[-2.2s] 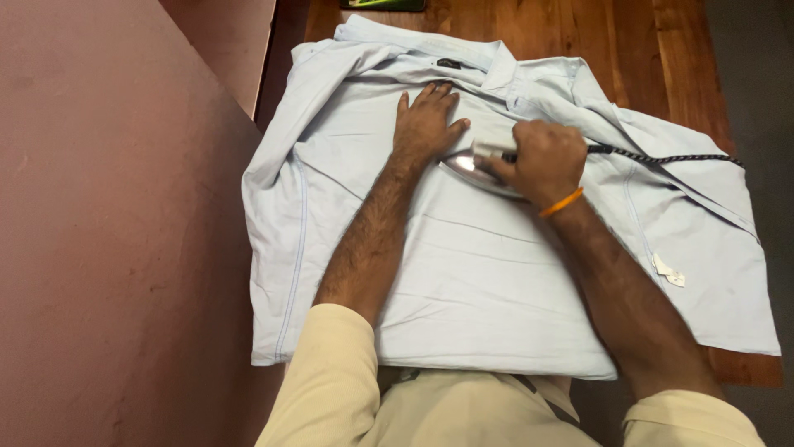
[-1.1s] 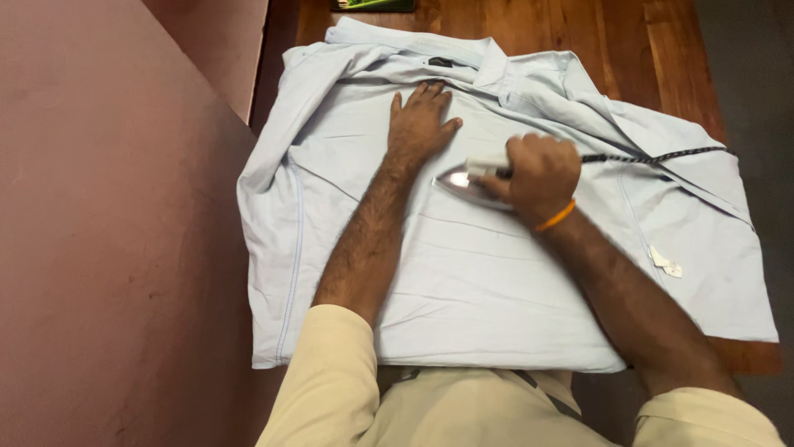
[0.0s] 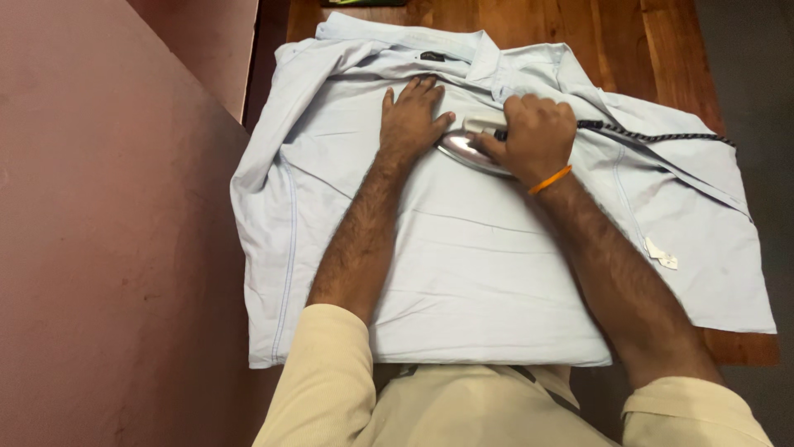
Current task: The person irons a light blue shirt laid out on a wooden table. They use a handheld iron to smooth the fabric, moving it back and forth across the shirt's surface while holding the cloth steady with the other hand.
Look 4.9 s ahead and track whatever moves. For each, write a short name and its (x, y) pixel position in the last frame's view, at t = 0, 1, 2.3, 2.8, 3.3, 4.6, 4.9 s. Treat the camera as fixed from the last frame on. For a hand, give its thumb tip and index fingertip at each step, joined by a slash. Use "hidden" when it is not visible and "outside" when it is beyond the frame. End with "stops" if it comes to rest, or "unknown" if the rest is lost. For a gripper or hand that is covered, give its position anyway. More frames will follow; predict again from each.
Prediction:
silver clothes iron with white handle: (494, 145) (498, 136) (490, 179) (490, 201) (493, 152) (486, 176) (497, 136)
right hand: (462, 138)/(508, 120) (468, 120)/(514, 110) (458, 175)/(510, 159) (462, 204)/(516, 186) (457, 141)/(518, 128) (455, 174)/(510, 158) (461, 126)/(511, 112)

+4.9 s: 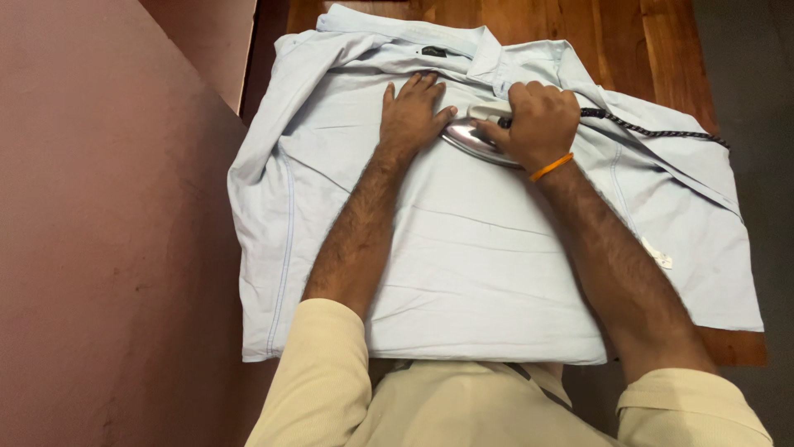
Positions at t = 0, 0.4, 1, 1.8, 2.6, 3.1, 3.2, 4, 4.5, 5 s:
silver clothes iron with white handle: (496, 133) (482, 189) (485, 151) (482, 157) (486, 143) (487, 144) (487, 144) (489, 153) (483, 182) (487, 149)
left hand: (453, 111)/(440, 83) (453, 111)/(440, 82) (455, 106)/(441, 83) (449, 104)/(440, 84) outside outside outside (459, 98)/(452, 96) (463, 93)/(456, 92) (462, 92)/(456, 90)
right hand: (461, 122)/(511, 109) (452, 187)/(507, 175) (454, 144)/(505, 128) (450, 149)/(503, 132) (466, 136)/(510, 122) (461, 136)/(509, 121) (461, 137)/(509, 122) (457, 151)/(505, 136) (453, 183)/(502, 165) (457, 146)/(505, 132)

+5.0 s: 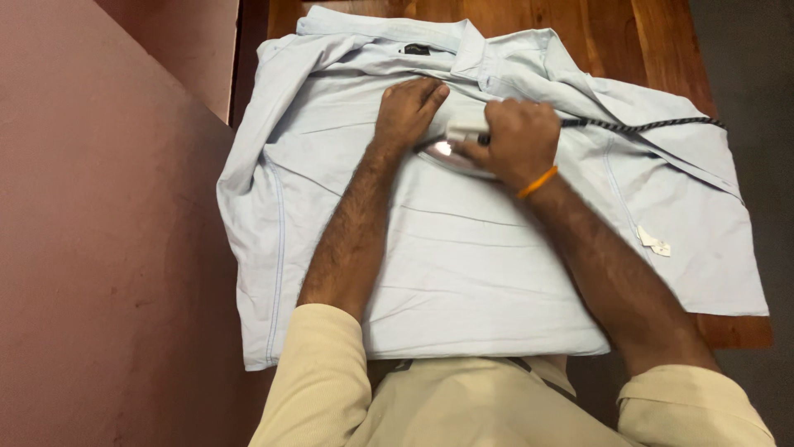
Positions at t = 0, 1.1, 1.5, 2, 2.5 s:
silver clothes iron with white handle: (474, 148) (478, 177) (477, 217) (481, 124) (506, 247)
left hand: (447, 89)/(441, 87) (446, 103)/(436, 87) (445, 108)/(436, 85) (446, 105)/(438, 89) (456, 119)/(436, 80)
right hand: (443, 146)/(491, 129) (446, 177)/(495, 159) (447, 221)/(496, 198) (445, 118)/(493, 99) (482, 255)/(528, 235)

